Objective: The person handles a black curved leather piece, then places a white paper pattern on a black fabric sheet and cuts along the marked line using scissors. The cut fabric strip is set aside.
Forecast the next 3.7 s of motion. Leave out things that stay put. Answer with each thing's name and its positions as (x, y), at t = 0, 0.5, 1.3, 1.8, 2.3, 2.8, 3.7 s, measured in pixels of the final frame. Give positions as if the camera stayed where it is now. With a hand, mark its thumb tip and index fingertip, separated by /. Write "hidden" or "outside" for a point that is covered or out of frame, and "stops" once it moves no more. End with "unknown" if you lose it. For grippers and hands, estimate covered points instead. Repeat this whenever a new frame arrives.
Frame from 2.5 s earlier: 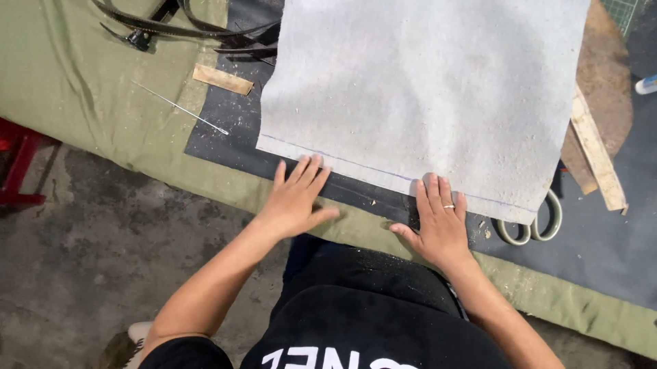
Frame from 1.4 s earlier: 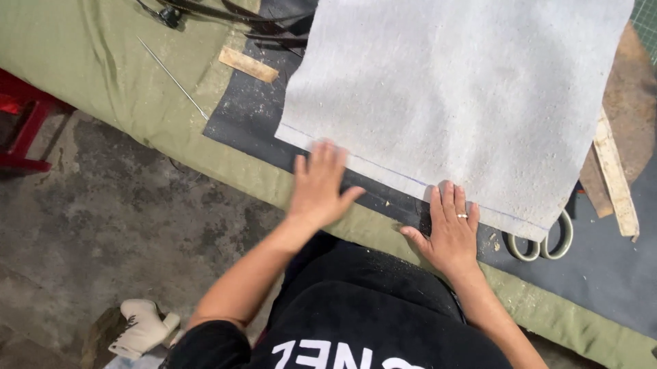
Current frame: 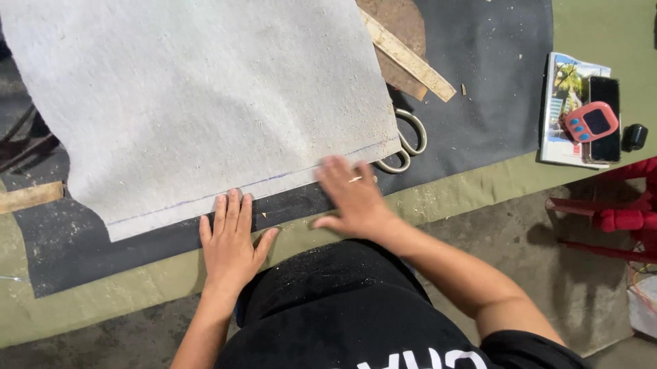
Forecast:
white sheet with blue marked line: (210, 72) (214, 63) (203, 68) (195, 77) (195, 77) (196, 93) (186, 113)
left hand: (276, 231)/(249, 196) (275, 231)/(248, 196) (274, 231)/(247, 197) (308, 224)/(293, 184) (209, 241)/(147, 205) (122, 230)/(97, 221) (50, 236)/(54, 233)
right hand: (310, 231)/(314, 170) (352, 193)/(371, 144) (337, 204)/(343, 159) (325, 197)/(314, 185) (386, 163)/(399, 142) (360, 153)/(386, 107) (351, 162)/(355, 143)

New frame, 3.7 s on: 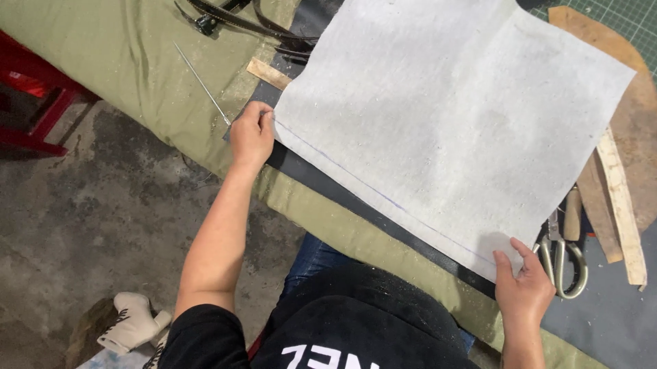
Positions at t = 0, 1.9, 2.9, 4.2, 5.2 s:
white sheet with blue marked line: (447, 123) hidden (433, 107) (421, 131) (417, 109)
large metal scissors: (554, 244) (547, 264) (582, 295) (511, 303) (513, 303)
right hand: (500, 253)/(513, 242) (531, 308)/(540, 298) (551, 324)/(551, 309) (526, 320)/(497, 327) (519, 341)/(491, 309)

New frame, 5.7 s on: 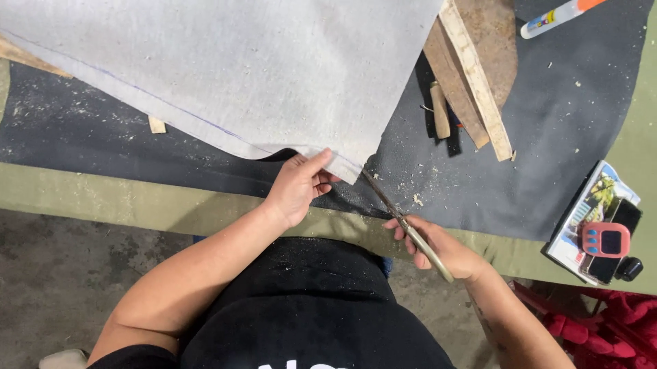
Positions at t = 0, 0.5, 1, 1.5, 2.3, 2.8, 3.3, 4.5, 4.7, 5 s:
white sheet with blue marked line: (241, 46) (243, 40) (256, 3) (245, 33) (264, 67) (263, 73) (268, 77) stops
large metal scissors: (402, 220) (418, 226) (425, 225) (428, 214) (394, 220) stops
left hand: (330, 154)/(326, 162) (339, 172)/(333, 170) (349, 174)/(350, 175) (349, 172)/(339, 168) (348, 198)/(345, 188) (349, 200)/(347, 195) (349, 200)/(347, 198) (351, 201)/(348, 200) (351, 202)/(348, 199) (340, 198)/(336, 196)
right hand: (413, 264)/(387, 228) (422, 261)/(402, 232) (420, 247)/(411, 235) (438, 244)/(420, 222) (419, 253)/(387, 235) (414, 245)/(392, 233) (412, 247)/(399, 240) (388, 232)/(405, 242) (388, 234)/(406, 243) (388, 237)/(399, 244)

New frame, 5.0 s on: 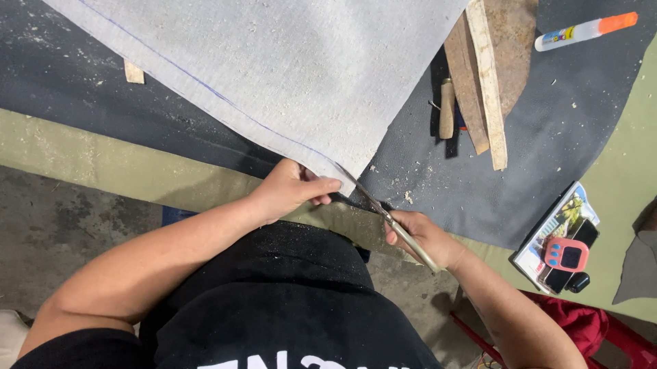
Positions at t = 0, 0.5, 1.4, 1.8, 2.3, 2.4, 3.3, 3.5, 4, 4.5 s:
white sheet with blue marked line: (277, 46) (279, 42) (278, 40) (282, 42) (280, 41) (279, 41) (279, 41) (278, 42) (281, 40) (277, 33)
large metal scissors: (387, 216) (381, 215) (383, 209) (381, 205) (382, 209) (381, 209) (382, 212) (381, 212) (371, 196) (369, 192)
left hand: (337, 187)/(332, 185) (335, 174)/(334, 182) (332, 180)/(332, 186) (333, 177)/(332, 184) (333, 178)/(331, 187) (333, 179)/(332, 187) (330, 174)/(329, 185) (321, 169)/(321, 183) (324, 173)/(325, 187) (325, 173)/(326, 186)
right hand: (379, 233)/(387, 240) (377, 249)/(375, 230) (407, 246)/(371, 222) (412, 246)/(370, 216) (404, 244)/(379, 232) (399, 239)/(380, 232) (376, 227)/(386, 235) (376, 225)/(386, 234) (397, 225)/(363, 219) (395, 220)/(360, 209)

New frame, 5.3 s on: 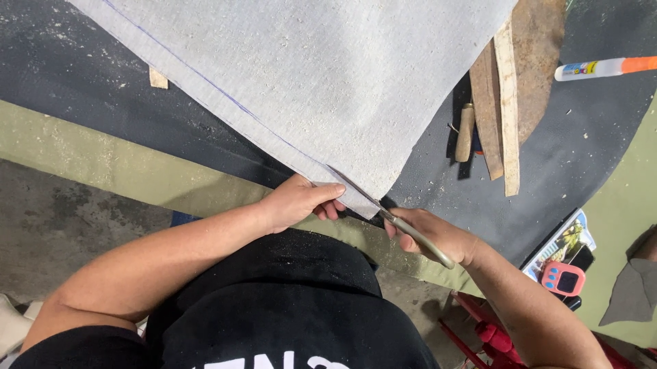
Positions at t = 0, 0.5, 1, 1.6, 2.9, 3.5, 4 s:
white sheet with blue marked line: (308, 46) (309, 46) (308, 46) (304, 44) (296, 35) stops
left hand: (343, 189)/(344, 203) (344, 190)/(344, 203) (343, 190)/(344, 204) (328, 179)/(329, 201) stops
right hand: (399, 237)/(388, 236) (390, 231)/(397, 241) (386, 230)/(395, 241) (388, 237)/(392, 246) (390, 233)/(368, 221) (375, 226)/(385, 234) (369, 224)/(382, 233)

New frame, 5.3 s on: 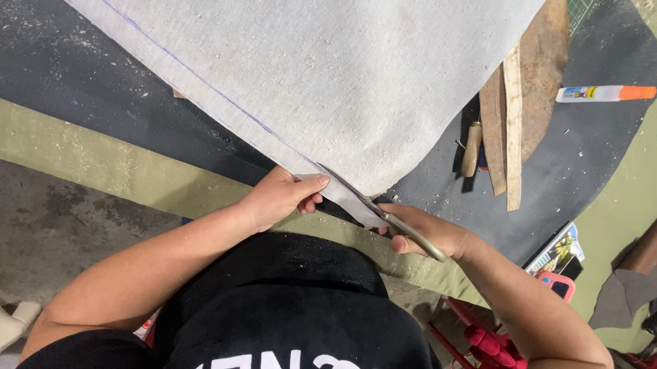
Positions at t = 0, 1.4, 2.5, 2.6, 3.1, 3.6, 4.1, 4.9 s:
white sheet with blue marked line: (318, 46) (323, 37) (344, 24) (346, 24) (342, 18) outside (323, 10) (316, 10)
large metal scissors: (380, 212) (372, 208) (375, 198) (375, 200) (373, 213) (370, 206) (374, 207) (356, 195)
left hand: (325, 181)/(323, 192) (324, 183)/(322, 192) (274, 179)/(287, 179) (282, 179)/(284, 187) (304, 160)/(301, 165) (304, 163)/(305, 159) (313, 164)/(314, 159) (315, 166)/(316, 166)
right hand: (392, 240)/(368, 228) (365, 225)/(382, 233) (373, 217)/(392, 220) (373, 217)/(391, 222) (363, 225)/(381, 229) (370, 238)/(369, 226) (393, 247)/(367, 224) (379, 235)/(354, 215)

